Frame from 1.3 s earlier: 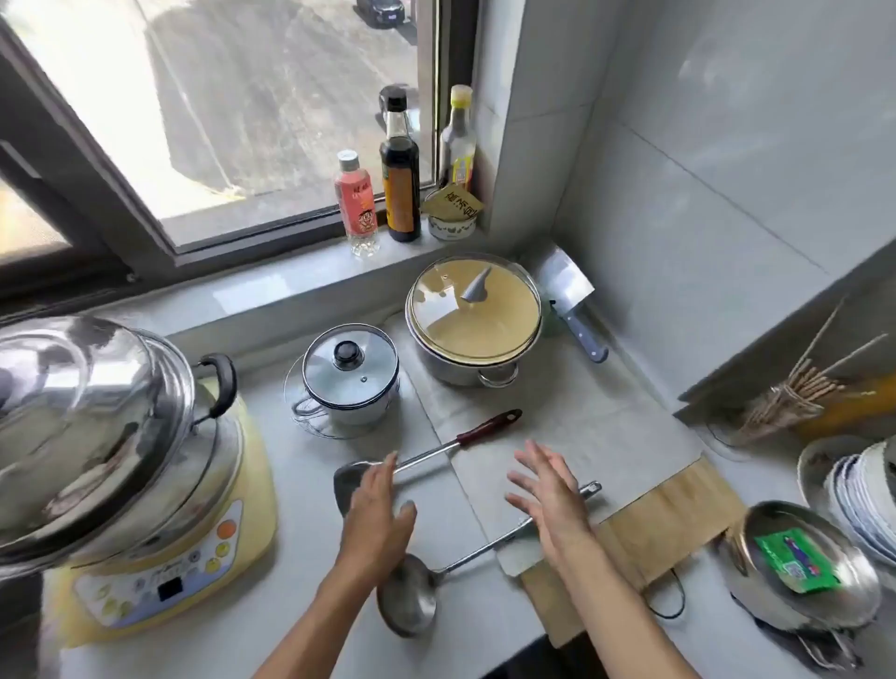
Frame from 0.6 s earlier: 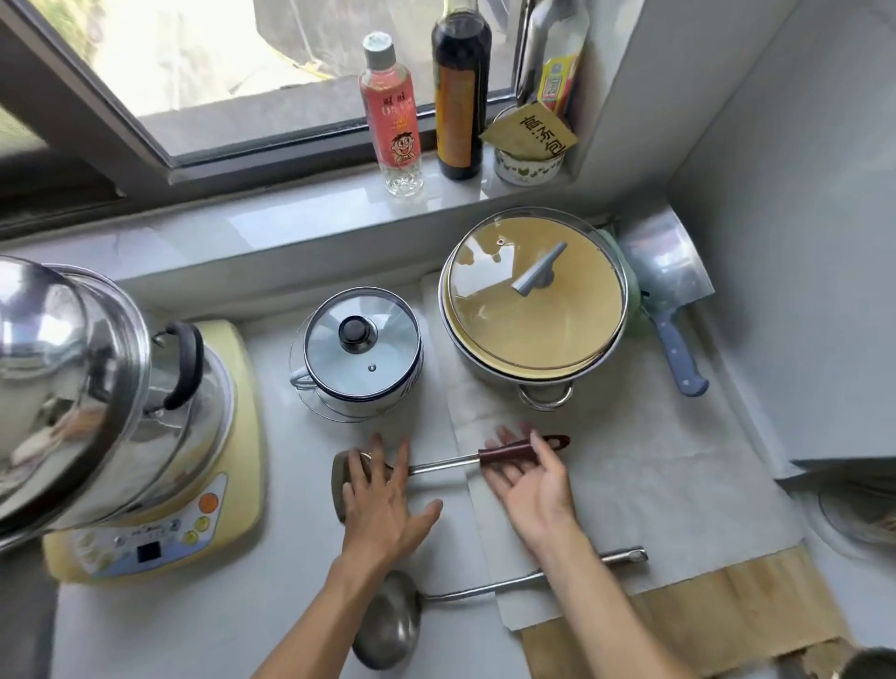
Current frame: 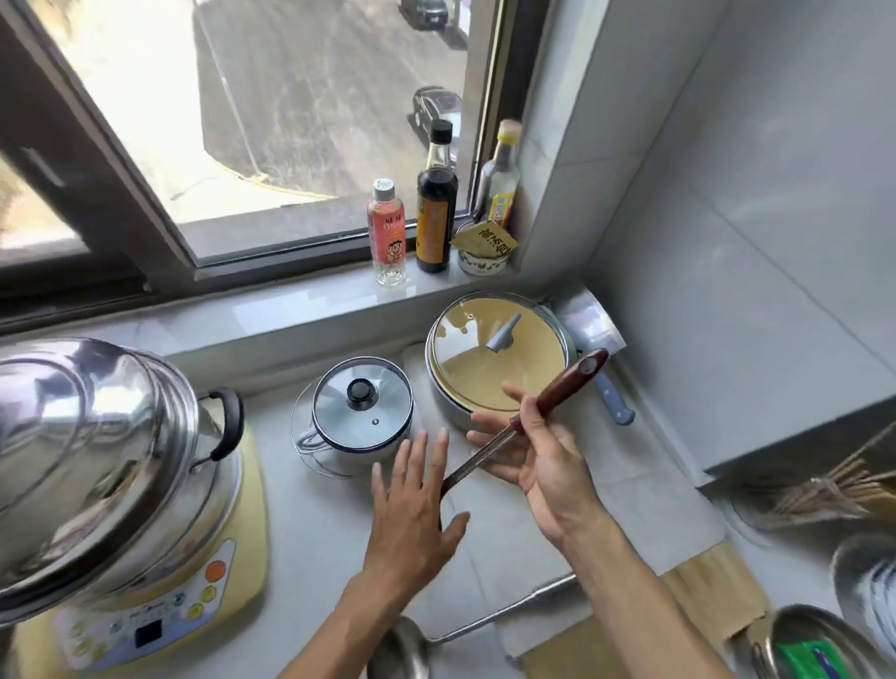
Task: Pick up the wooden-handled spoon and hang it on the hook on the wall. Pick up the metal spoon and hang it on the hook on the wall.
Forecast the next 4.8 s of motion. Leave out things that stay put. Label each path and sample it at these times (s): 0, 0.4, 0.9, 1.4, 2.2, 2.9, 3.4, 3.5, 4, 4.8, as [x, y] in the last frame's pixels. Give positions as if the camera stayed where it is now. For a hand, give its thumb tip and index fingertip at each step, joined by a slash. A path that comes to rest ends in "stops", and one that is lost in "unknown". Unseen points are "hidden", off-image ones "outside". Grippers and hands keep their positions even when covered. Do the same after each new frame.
metal spatula with dark red wooden handle: [497, 442] [796, 183] [884, 74] [866, 96] [831, 117] [856, 115] stops
all-metal ladle: [504, 610] [504, 610] [504, 610] [504, 610] [504, 610] [504, 610] [504, 610] [504, 610] [495, 607] [617, 434]
left hand: [473, 504]/[445, 425] [694, 354]/[689, 219] [756, 286]/[748, 156] [750, 296]/[738, 170] [751, 264]/[734, 193] [664, 328]/[650, 256] [586, 461]/[573, 391] [546, 547]/[527, 471] outside/[433, 584] [562, 553]/[547, 453]
right hand: [533, 392]/[508, 380] [867, 78]/[798, 106] outside/[873, 10] [894, 16]/[837, 57] [819, 203]/[799, 159] [769, 250]/[759, 188] [677, 348]/[682, 299] [630, 421]/[643, 381] [590, 558]/[600, 548] [691, 370]/[662, 361]

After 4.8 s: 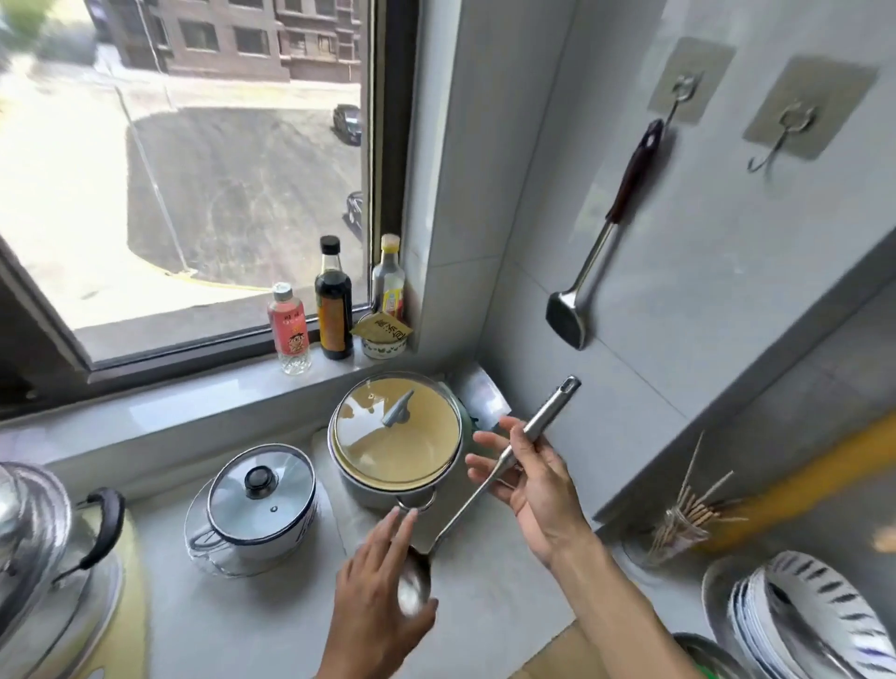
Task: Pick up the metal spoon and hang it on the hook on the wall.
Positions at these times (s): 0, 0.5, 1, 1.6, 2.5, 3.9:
all-metal ladle: [483, 489] [625, 318] [645, 291] [649, 303] [670, 296] [666, 299]
left hand: [441, 611]/[423, 513] [583, 460]/[544, 370] [603, 422]/[563, 341] [616, 428]/[575, 345] [652, 409]/[604, 339] [620, 310]/[588, 267]
right hand: [518, 425]/[503, 420] [653, 254]/[635, 252] [670, 227]/[652, 225] [669, 252]/[653, 253] [644, 367]/[634, 320] [636, 365]/[626, 320]

